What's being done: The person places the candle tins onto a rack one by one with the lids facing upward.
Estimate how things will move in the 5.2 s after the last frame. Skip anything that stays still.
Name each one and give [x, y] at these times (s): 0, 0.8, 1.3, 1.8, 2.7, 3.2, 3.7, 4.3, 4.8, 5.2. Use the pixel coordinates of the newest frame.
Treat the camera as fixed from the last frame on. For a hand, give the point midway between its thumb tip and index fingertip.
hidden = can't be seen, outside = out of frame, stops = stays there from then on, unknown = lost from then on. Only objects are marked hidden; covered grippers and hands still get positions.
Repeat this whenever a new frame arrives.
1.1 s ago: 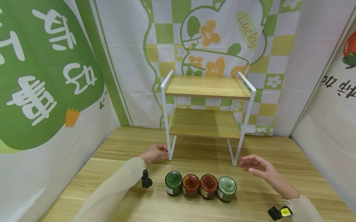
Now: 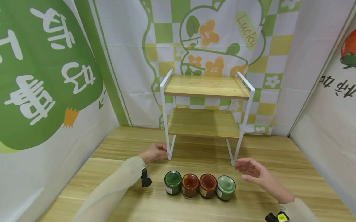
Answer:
light green candle jar with black lid: [225, 187] [225, 187] [225, 187] [225, 187] [225, 187] [229, 183] [231, 160] [223, 142] [221, 129] [218, 123]
right hand: [234, 167] [222, 182] [220, 184] [219, 185] [218, 186] [222, 181] [223, 157] [215, 140] [212, 125] [209, 117]

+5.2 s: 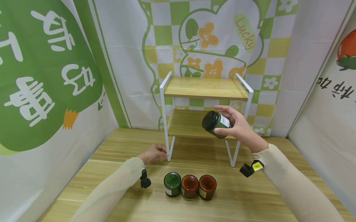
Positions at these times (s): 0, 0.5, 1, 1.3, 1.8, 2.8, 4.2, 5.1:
light green candle jar with black lid: [217, 124] [212, 117] [211, 107] [209, 98] [202, 84] [180, 78] [175, 82] [176, 82]
right hand: [209, 118] [205, 109] [205, 100] [205, 92] [199, 78] [176, 72] [172, 77] [178, 65]

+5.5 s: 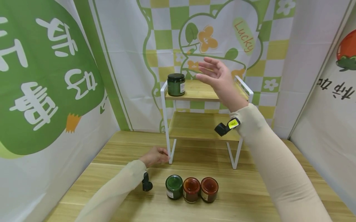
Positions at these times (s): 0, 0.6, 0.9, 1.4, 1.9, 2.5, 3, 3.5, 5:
right hand: [195, 68] [212, 97] [208, 118] [209, 142] [208, 162] [207, 178] [205, 183] [204, 185] [204, 186]

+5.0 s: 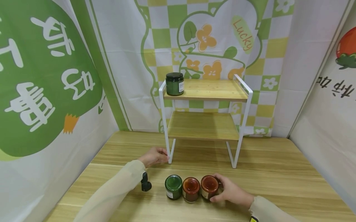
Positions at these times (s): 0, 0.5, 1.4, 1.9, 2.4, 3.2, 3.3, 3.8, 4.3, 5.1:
amber candle jar with black lid: [209, 187] [215, 167] [217, 158] [217, 153] [216, 137] [214, 100] [213, 95] [208, 77] [202, 71] [194, 78]
right hand: [203, 186] [208, 167] [210, 153] [210, 148] [210, 132] [208, 95] [207, 90] [201, 73] [196, 66] [190, 75]

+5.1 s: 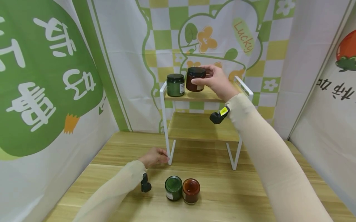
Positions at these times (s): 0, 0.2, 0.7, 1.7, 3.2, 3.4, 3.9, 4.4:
right hand: [190, 76] [189, 78] [188, 80] [188, 82] [211, 68] [213, 78] [209, 112] [201, 140]

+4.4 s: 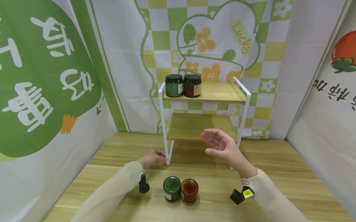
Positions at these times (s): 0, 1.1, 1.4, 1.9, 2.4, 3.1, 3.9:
amber candle jar with silver lid: [189, 191] [189, 191] [189, 191] [189, 191] [190, 191] [189, 191] [193, 184]
right hand: [199, 140] [191, 177] [189, 181] [186, 185] [185, 188] [184, 190] [187, 182]

